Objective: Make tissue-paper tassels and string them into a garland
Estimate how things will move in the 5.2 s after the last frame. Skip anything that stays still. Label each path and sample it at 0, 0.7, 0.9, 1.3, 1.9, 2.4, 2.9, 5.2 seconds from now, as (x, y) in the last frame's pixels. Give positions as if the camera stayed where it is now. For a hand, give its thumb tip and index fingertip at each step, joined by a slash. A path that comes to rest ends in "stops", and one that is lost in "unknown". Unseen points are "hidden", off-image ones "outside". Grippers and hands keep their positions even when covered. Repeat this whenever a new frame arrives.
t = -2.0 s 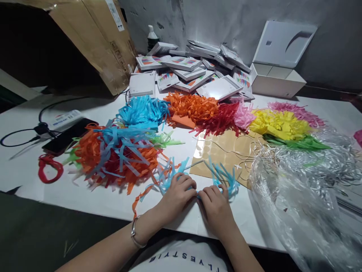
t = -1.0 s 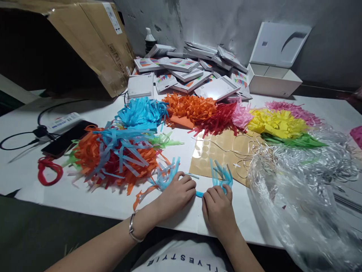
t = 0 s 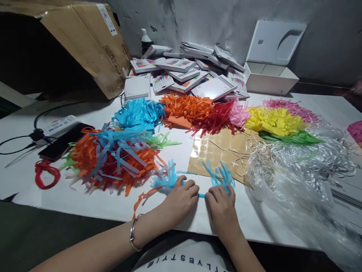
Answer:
light blue tissue-paper tassel: (201, 195) (200, 218) (209, 212) (234, 213) (275, 226) (263, 218) (288, 229) hidden
left hand: (195, 194)/(196, 199) (217, 203)/(209, 206) (221, 198)/(217, 205) (244, 199)/(240, 207) (276, 203)/(276, 210) (276, 187)/(278, 192) (305, 204)/(289, 198) unknown
right hand: (209, 196)/(205, 198) (219, 203)/(212, 199) (224, 205)/(219, 194) (247, 208)/(235, 205) (287, 211)/(280, 217) (278, 212)/(270, 214) (300, 221)/(285, 220) (315, 228)/(357, 236)

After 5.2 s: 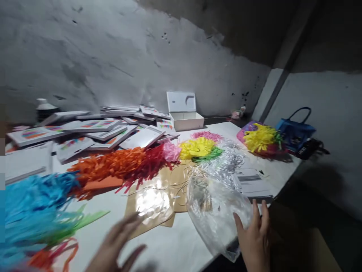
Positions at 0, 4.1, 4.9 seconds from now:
length of silver ribbon: hidden (96, 267) outside
right hand: (234, 214)/(246, 202) (207, 243)/(203, 255) (204, 257)/(201, 270)

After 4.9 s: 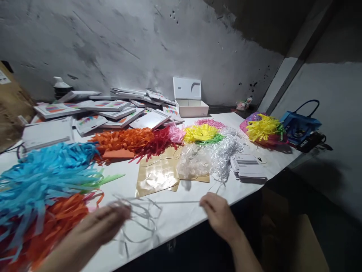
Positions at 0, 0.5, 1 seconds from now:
length of silver ribbon: (141, 215) (168, 163) (165, 168)
left hand: (143, 220)/(144, 229) (170, 153)/(172, 156) (163, 183)/(161, 192)
right hand: (201, 205)/(198, 214) (221, 193)/(220, 197) (195, 203)/(193, 212)

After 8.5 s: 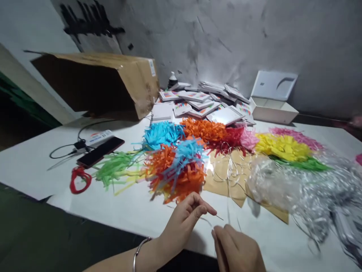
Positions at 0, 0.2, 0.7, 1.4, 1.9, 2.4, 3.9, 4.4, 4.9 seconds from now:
length of silver ribbon: (232, 175) (236, 181) (246, 189) (241, 183) (239, 179) (241, 181) (221, 182) (217, 178) (213, 173)
green tissue-paper tassel: (115, 167) (115, 167) (115, 167) (115, 167) (115, 167) (115, 167) (115, 167) (105, 174) (152, 185)
thin threading needle: (218, 217) (229, 239) outside outside (244, 263) (261, 247) (235, 206) hidden hidden
left hand: (210, 205)/(208, 211) (221, 229)/(216, 238) (244, 263)/(231, 268) (242, 258)/(228, 265) (239, 246)/(230, 255) (250, 258)/(246, 211) (212, 209)/(215, 206) (137, 157)/(139, 154) (138, 196)/(145, 192)
right hand: (213, 239)/(211, 246) (242, 256)/(239, 263) outside outside (246, 268)/(244, 254) (267, 251)/(265, 254) (241, 210)/(235, 199) unknown

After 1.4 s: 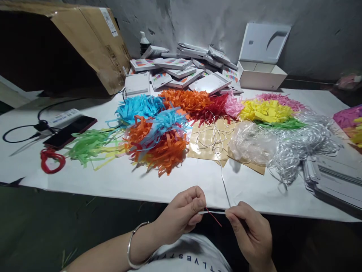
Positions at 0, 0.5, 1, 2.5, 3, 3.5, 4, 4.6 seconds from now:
length of silver ribbon: (214, 142) (212, 138) (214, 139) (197, 145) (190, 139) (181, 133) (189, 134) (193, 138)
green tissue-paper tassel: (89, 145) (89, 145) (89, 145) (89, 145) (75, 153) (127, 156) (158, 184) (164, 197)
thin threading needle: (214, 217) (212, 203) (227, 189) (210, 164) hidden hidden hidden (172, 166)
left hand: (207, 199)/(199, 207) (207, 191)/(202, 200) (216, 198)/(217, 164) (187, 168)/(191, 166) (106, 132)/(108, 129) (103, 164)/(113, 161) (148, 173)/(159, 162) (165, 171)/(174, 176)
right hand: (230, 214)/(227, 219) (214, 206)/(210, 195) (233, 191)/(230, 193) (214, 165)/(212, 159) unknown

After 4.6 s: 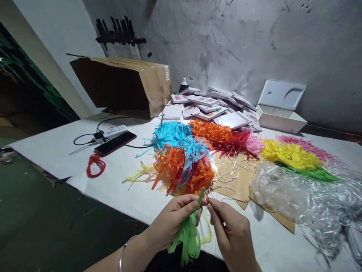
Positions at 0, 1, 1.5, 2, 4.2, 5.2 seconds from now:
length of silver ribbon: (229, 174) (229, 171) (227, 171) (221, 171) (206, 168) (225, 165)
green tissue-paper tassel: (188, 230) (190, 230) (185, 228) (182, 223) (218, 188) (226, 188)
bunch of orange, red and blue tassels: (184, 166) (184, 166) (184, 166) (184, 166) (184, 166) (199, 171)
left hand: (201, 202)/(205, 208) (204, 206)/(204, 218) (208, 199)/(213, 198) (196, 187)/(201, 195) (161, 158)/(164, 166) (187, 201)/(193, 204)
right hand: (212, 211)/(204, 201) (210, 210)/(201, 201) (205, 206)/(201, 213) (203, 200)/(199, 205) (249, 173)/(247, 163) (188, 166)/(188, 172)

